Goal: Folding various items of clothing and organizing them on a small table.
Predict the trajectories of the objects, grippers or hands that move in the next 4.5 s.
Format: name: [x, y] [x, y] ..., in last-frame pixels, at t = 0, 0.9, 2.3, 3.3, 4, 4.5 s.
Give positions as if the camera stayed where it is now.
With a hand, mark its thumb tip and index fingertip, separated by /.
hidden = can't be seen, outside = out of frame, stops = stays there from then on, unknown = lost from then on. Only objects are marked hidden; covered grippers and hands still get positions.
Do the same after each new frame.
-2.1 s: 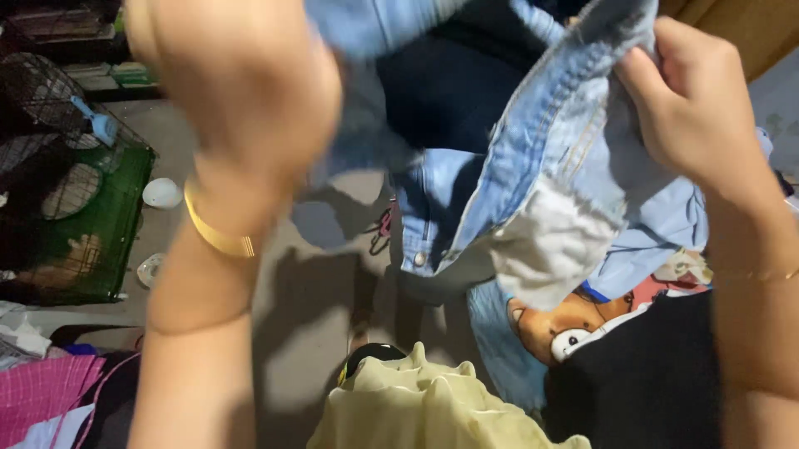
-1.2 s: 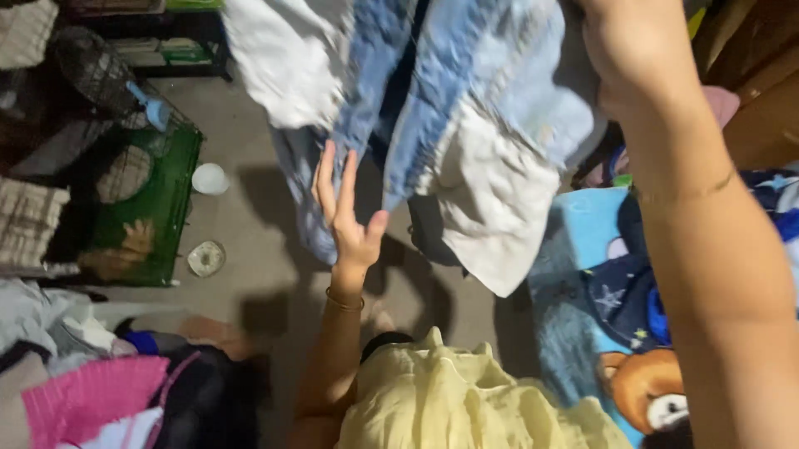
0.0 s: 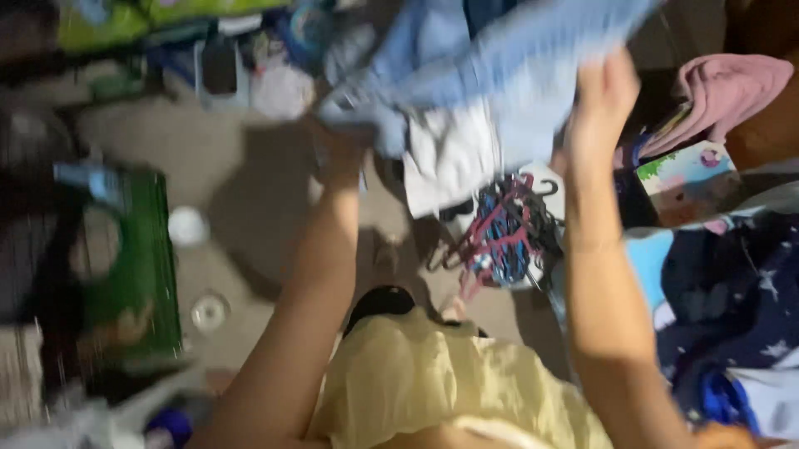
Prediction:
light blue inside-out jeans: [474, 87] [467, 140] [496, 163] stops
left hand: [336, 113]/[369, 102] [413, 86]/[412, 76] outside outside outside outside
right hand: [582, 64]/[574, 63] [485, 190]/[485, 185] outside outside outside outside

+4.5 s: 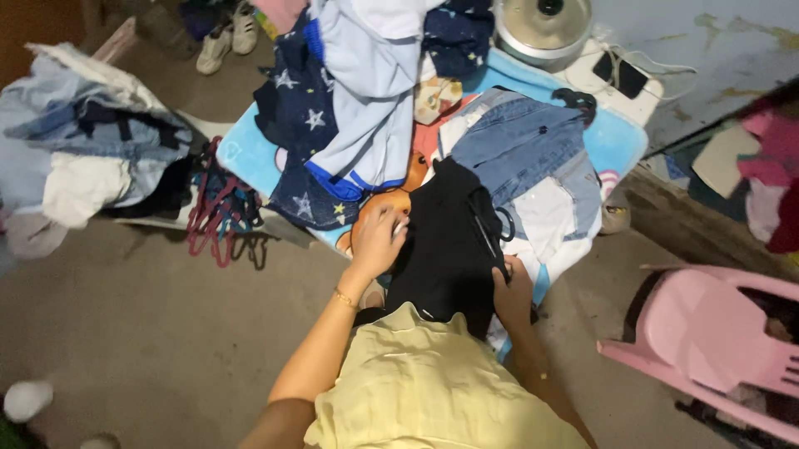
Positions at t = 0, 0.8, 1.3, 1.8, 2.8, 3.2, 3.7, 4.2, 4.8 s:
black shorts: [447, 243] [431, 267] [426, 259] [432, 271] [415, 259] stops
thin black hanger: [489, 231] [502, 226] [497, 221] [576, 160] [481, 190] [516, 130] [504, 168] [488, 169] [505, 167]
left hand: [403, 232]/[401, 220] [412, 205]/[415, 196] [385, 186]/[384, 179] [421, 222]/[423, 209] [428, 261]/[435, 266] [420, 272]/[423, 274] [403, 260]/[412, 265] [392, 261]/[401, 272] [416, 242]/[418, 255]
right hand: [496, 266]/[503, 259] [535, 236]/[525, 222] [547, 238]/[537, 232] [591, 237]/[585, 226] [460, 254]/[456, 256] [506, 196]/[500, 189] [485, 230]/[484, 234] [460, 235]/[469, 233] [496, 232]/[495, 229]

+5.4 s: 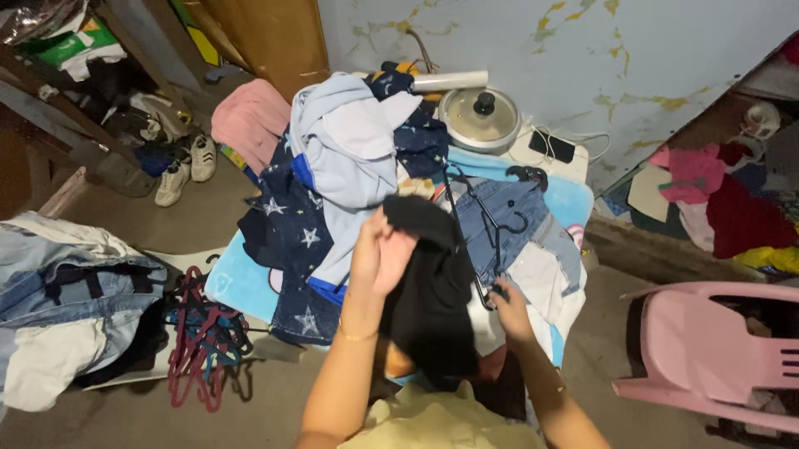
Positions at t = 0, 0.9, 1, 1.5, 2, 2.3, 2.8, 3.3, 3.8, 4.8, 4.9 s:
black shorts: [431, 287] [403, 265] stops
left hand: [390, 220]/[392, 224] [356, 224]/[391, 222] [357, 231]/[391, 230] [388, 291]/[405, 290] [424, 311]/[440, 315] [428, 310]/[445, 316] [427, 318]/[439, 325] [433, 319]/[439, 298] [430, 347]/[462, 311] [503, 414]/[523, 354] [503, 407]/[516, 352]
right hand: [491, 294]/[495, 280] [425, 260]/[409, 258] [417, 263]/[403, 268] [409, 319]/[406, 330] [432, 338]/[422, 337] [431, 341]/[429, 338] [436, 340]/[431, 334] [423, 347]/[426, 303] [411, 441]/[360, 409] [452, 260]/[420, 269] [437, 265]/[410, 278]

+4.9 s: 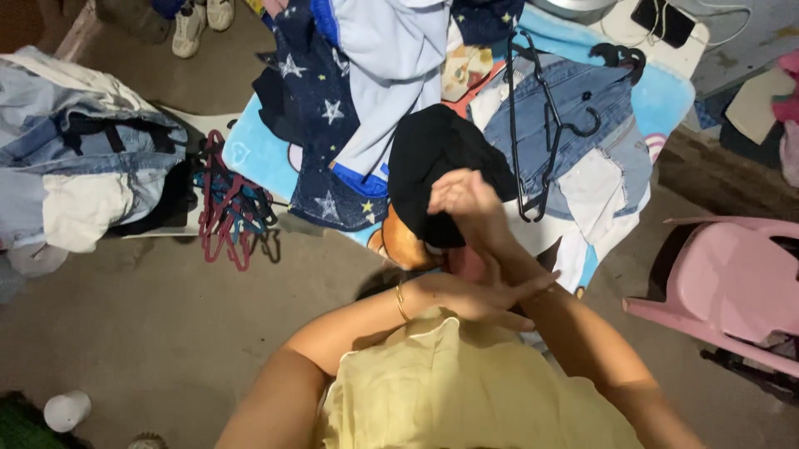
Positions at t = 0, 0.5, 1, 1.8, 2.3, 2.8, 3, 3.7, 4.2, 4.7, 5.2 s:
black shorts: [439, 160] [452, 170] [423, 39] [414, 37] stops
thin black hanger: [539, 125] [546, 120] [563, 148] [727, 204] [765, 182] [581, 81] [574, 78] stops
blue denim shorts with white pockets: [568, 131] [568, 131] [568, 131] [587, 126] [550, 187] [500, 199] [502, 200] [477, 196] [458, 199] [484, 196] [468, 180]
wide dark plastic hanger: hidden hidden hidden hidden hidden [515, 138] [518, 137] [504, 166] [503, 184] [590, 63] [448, 117]
left hand: [529, 329]/[553, 275] [440, 160]/[460, 133] [389, 2]/outside [518, 135]/[502, 100] [494, 175]/[479, 178] [439, 202]/[424, 169] [446, 205]/[442, 162] [422, 137]/[417, 146] [396, 128]/[399, 129] [469, 164]/[449, 123] [388, 154]/[394, 151]
right hand: [484, 168]/[448, 179] [529, 202]/[537, 193] [541, 240]/[539, 235] [669, 292]/[683, 286] [750, 266]/[728, 271] [625, 120]/[622, 117] [556, 130]/[564, 111] [547, 180]/[538, 168] [586, 214]/[573, 204] [643, 144]/[640, 122] [490, 194]/[529, 161]

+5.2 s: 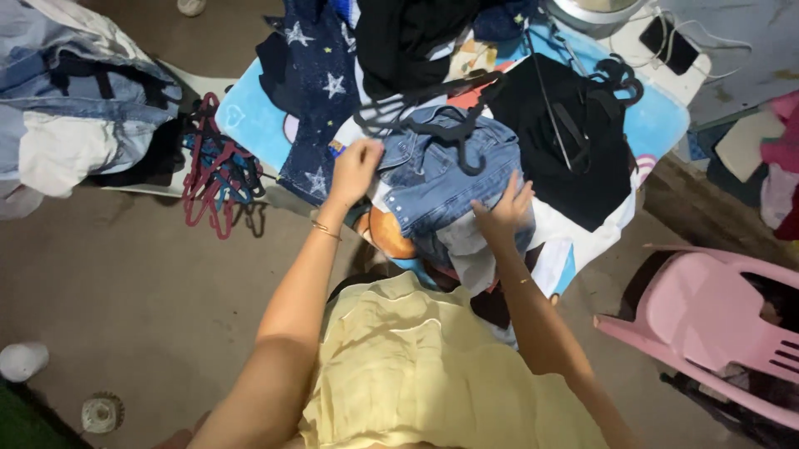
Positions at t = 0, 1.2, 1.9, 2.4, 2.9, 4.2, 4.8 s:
thin black hanger: [559, 97] [559, 97] [559, 97] [559, 97] [578, 79] [153, 259] [155, 154]
blue denim shorts with white pockets: [449, 181] [453, 223] [377, 108] [402, 114] stops
wide dark plastic hanger: [437, 115] [503, 152] [582, 211] [627, 142] [567, 107] [156, 266] [158, 163]
left hand: [372, 143]/[379, 141] [421, 239]/[437, 223] [316, 140]/[321, 96] [391, 137]/[408, 104] [432, 216]/[425, 176] [184, 297]/[182, 294] [160, 193]/[152, 191]
right hand: [471, 199]/[512, 171] [484, 174]/[482, 169] [567, 249]/[600, 239] [632, 172]/[644, 163] [576, 129]/[602, 105] [353, 266]/[348, 246] [365, 250]/[361, 235]

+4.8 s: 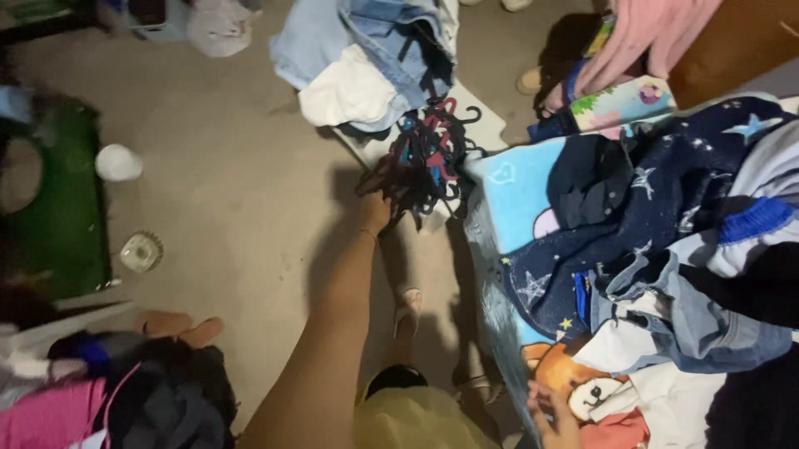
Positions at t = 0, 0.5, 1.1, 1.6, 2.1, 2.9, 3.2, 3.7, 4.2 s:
wide dark plastic hanger: [412, 175] [427, 167] hidden hidden hidden hidden hidden hidden hidden
small black shorts: [755, 418] [755, 418] [755, 418] [755, 418] outside outside outside [673, 440] [617, 424]
wide dark plastic hanger: outside outside outside outside outside outside outside outside [748, 435]
left hand: [390, 196]/[382, 186] [417, 217]/[416, 206] outside outside outside [752, 431]/[778, 440] outside outside outside
right hand: [530, 403]/[533, 383] [515, 421]/[516, 396] outside outside outside outside outside outside outside

